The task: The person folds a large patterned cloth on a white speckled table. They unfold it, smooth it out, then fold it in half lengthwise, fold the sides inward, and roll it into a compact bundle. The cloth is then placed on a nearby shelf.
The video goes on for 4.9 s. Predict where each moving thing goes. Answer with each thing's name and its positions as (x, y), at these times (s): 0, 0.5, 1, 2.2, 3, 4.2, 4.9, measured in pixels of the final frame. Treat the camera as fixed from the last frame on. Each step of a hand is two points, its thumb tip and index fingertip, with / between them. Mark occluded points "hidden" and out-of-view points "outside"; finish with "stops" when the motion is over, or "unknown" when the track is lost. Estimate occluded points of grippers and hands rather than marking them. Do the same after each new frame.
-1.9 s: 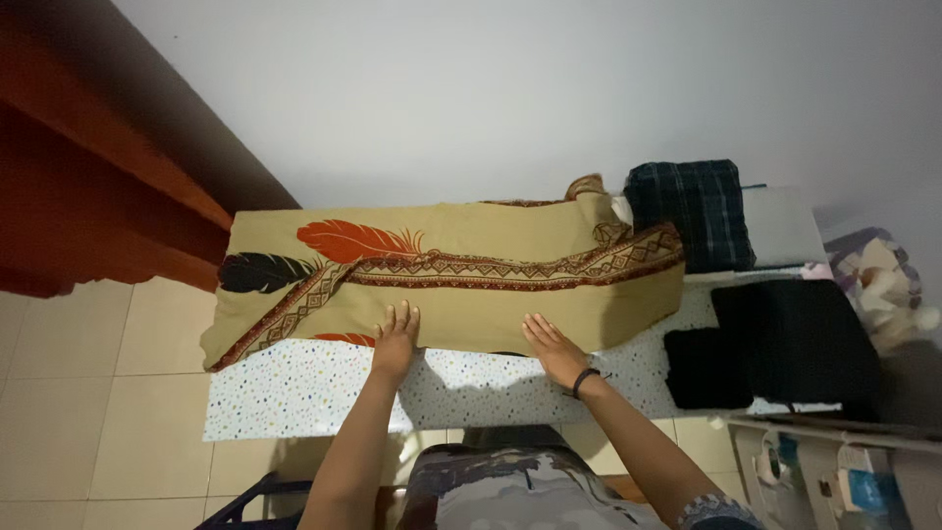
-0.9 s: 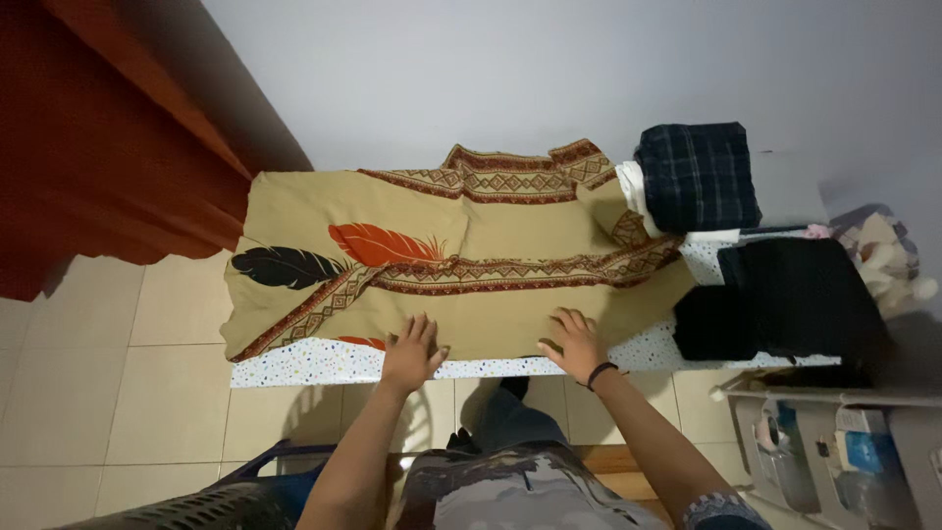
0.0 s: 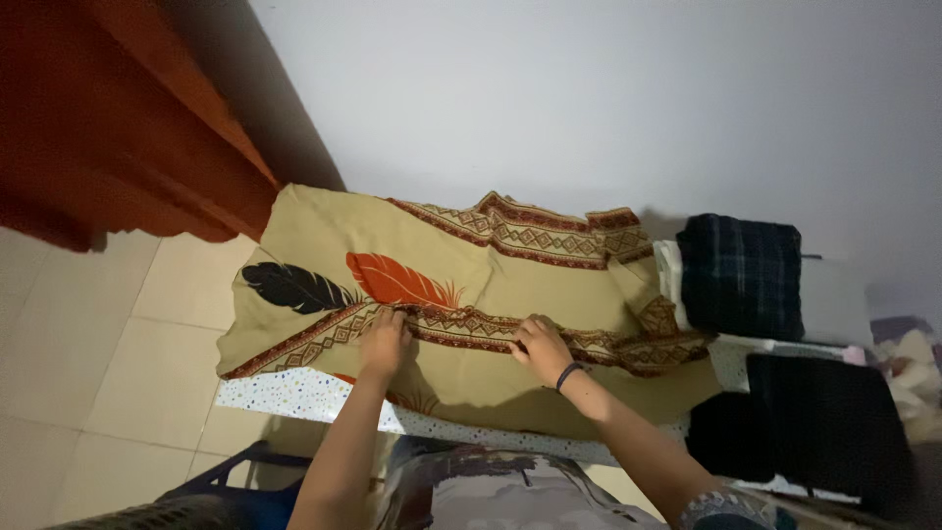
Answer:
tan patterned cloth with feather print: (474, 309) (481, 308) (507, 320) (496, 325) (506, 323) (507, 318) (512, 312)
left hand: (406, 332)/(401, 316) (381, 335)/(383, 321) (321, 356)/(323, 335) (257, 269)/(252, 260) (311, 334)/(321, 320) (281, 374)/(288, 362) (349, 339)/(345, 319)
right hand: (512, 347)/(519, 339) (481, 338)/(487, 333) (421, 340)/(426, 328) (405, 283)/(408, 278) (388, 378)/(385, 353) (371, 399)/(365, 388) (415, 363)/(408, 348)

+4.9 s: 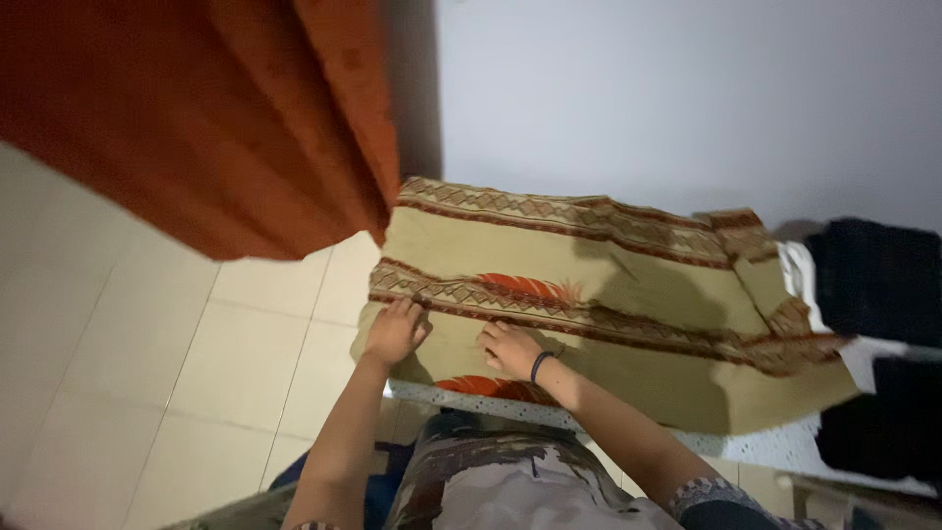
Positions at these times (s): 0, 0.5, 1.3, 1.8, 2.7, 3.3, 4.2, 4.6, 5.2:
tan patterned cloth with feather print: (586, 309) (590, 301) (559, 300) (536, 297) (520, 286) (525, 285) (542, 292) stops
left hand: (422, 330)/(417, 311) (475, 306)/(476, 279) (548, 339)/(559, 313) (594, 356)/(607, 328) (609, 359)/(624, 322) (602, 349)/(619, 322) (682, 332)/(679, 317) (723, 337)/(717, 304) (712, 338)/(711, 302)
right hand: (487, 357)/(481, 342) (569, 338)/(572, 324) (622, 364)/(628, 351) (665, 386)/(671, 369) (692, 389)/(697, 378) (701, 366)/(706, 356) (789, 355)/(793, 346) (770, 364)/(771, 360) (775, 364)/(778, 362)

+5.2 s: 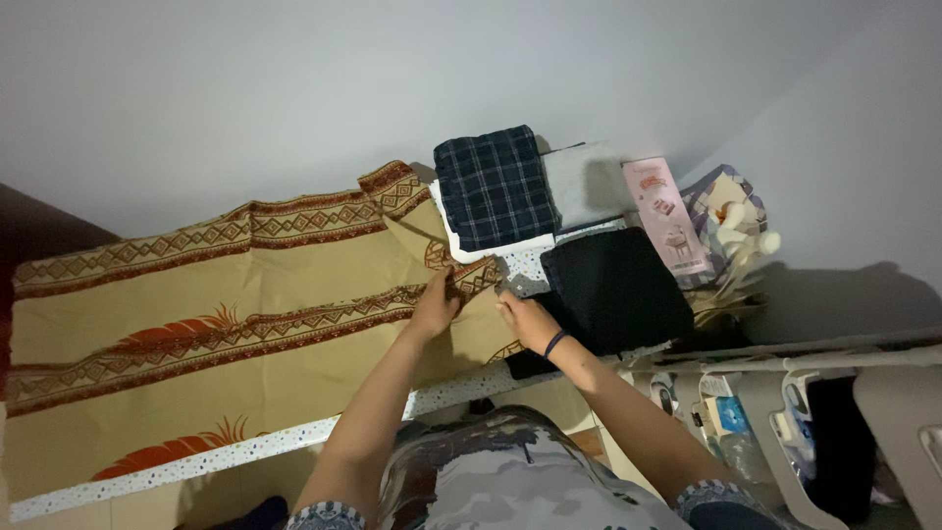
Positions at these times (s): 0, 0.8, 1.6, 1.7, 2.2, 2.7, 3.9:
tan patterned cloth with feather print: (261, 321) (251, 320) (237, 320) (242, 319) (258, 323) stops
left hand: (455, 301)/(445, 267) (443, 307)/(439, 290) (393, 305)/(389, 294) (392, 306)/(386, 292) (387, 303)/(381, 284) (419, 324)/(419, 303) (401, 324)/(392, 297)
right hand: (499, 306)/(505, 302) (494, 309)/(506, 296) (431, 281)/(434, 261) (428, 276)/(432, 251) (442, 262)/(445, 248) (469, 244)/(478, 241) (462, 292)/(472, 266)

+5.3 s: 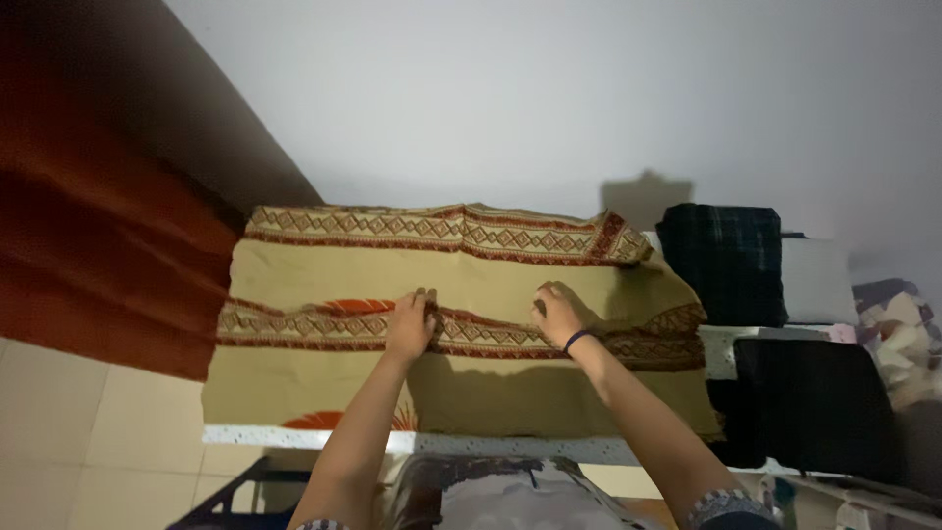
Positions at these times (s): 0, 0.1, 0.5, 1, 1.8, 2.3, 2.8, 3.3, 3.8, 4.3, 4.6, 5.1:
tan patterned cloth with feather print: (456, 317) (455, 313) (453, 311) (451, 303) (439, 290) (441, 303) (447, 312) (459, 312) (451, 308) stops
left hand: (431, 318)/(425, 295) (427, 304)/(419, 282) (430, 256)/(428, 241) (421, 240)/(430, 215) (421, 223)/(423, 196) (440, 214)/(454, 196) (413, 232)/(414, 223) (399, 263)/(403, 250) (410, 309)/(406, 282) (407, 351)/(408, 320) (396, 361)/(402, 329) (394, 363)/(384, 334)
right hand: (533, 308)/(537, 297) (533, 294)/(537, 285) (526, 239)/(532, 227) (511, 212)/(519, 193) (497, 190)/(503, 185) (496, 231)/(497, 217) (522, 254)/(527, 239) (545, 275)/(549, 263) (544, 311)/(543, 295) (543, 356)/(545, 339) (539, 365)/(539, 342) (529, 363)/(559, 334)

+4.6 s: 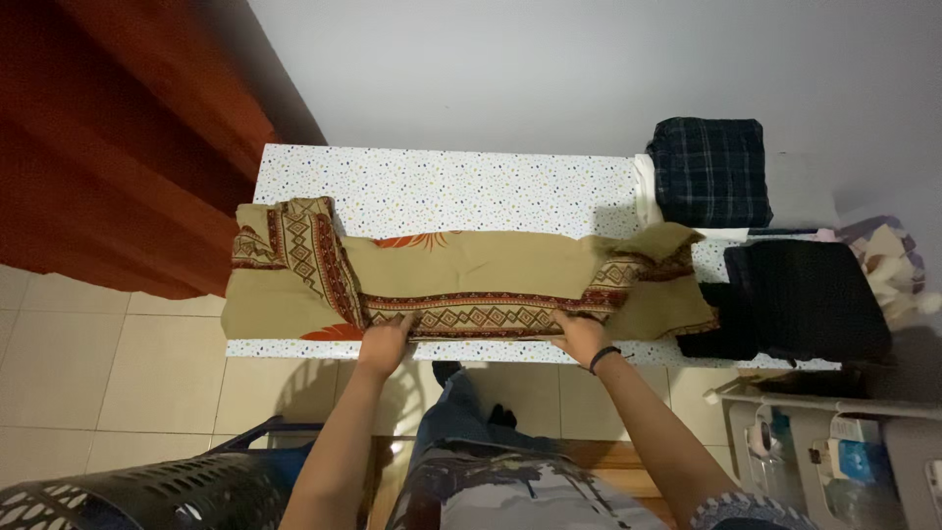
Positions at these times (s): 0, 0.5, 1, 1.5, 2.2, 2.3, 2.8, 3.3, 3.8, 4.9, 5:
tan patterned cloth with feather print: (464, 284) (461, 286) (459, 288) (495, 304) (503, 318) (510, 314) (499, 315) (503, 324) (500, 318) stops
left hand: (410, 343)/(414, 311) (408, 346)/(396, 317) (400, 336)/(385, 304) (368, 322)/(365, 307) (298, 310)/(299, 299) (289, 306)/(293, 300) (272, 273)/(296, 291) (300, 326)/(290, 331) (297, 310)/(294, 310) (302, 280)/(309, 248) (313, 275)/(315, 247)
right hand: (554, 342)/(554, 318) (545, 341)/(574, 310) (507, 343)/(524, 312) (462, 330)/(468, 315) (394, 256)/(413, 236) (389, 244)/(410, 222) (314, 303)/(324, 302) (342, 300)/(343, 303) (374, 270)/(373, 267) (404, 273)/(411, 266) (405, 270)/(412, 268)

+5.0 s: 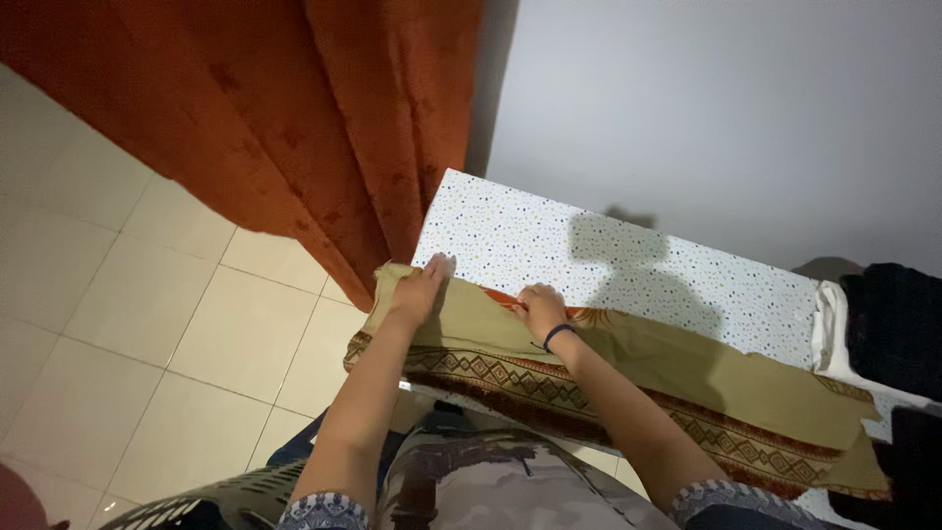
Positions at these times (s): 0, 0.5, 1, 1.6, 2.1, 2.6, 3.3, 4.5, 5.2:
tan patterned cloth with feather print: (601, 380) (600, 375) (595, 381) (597, 370) (589, 357) (581, 336) (553, 315) (516, 333) (501, 333)
left hand: (431, 287)/(439, 261) (433, 273)/(434, 258) (420, 309)/(419, 306) (432, 370)/(433, 334) (432, 357)/(405, 357) (493, 334)/(488, 317) (548, 354)/(546, 329) (571, 336)/(581, 306) (637, 362)/(639, 354)
right hand: (516, 306)/(523, 306) (522, 282)/(530, 282) (470, 360)/(474, 356) (468, 378)/(474, 369) (484, 369)/(487, 367) (560, 349)/(569, 325) (654, 394)/(668, 370) (667, 398)/(680, 396) (702, 374)/(708, 372)

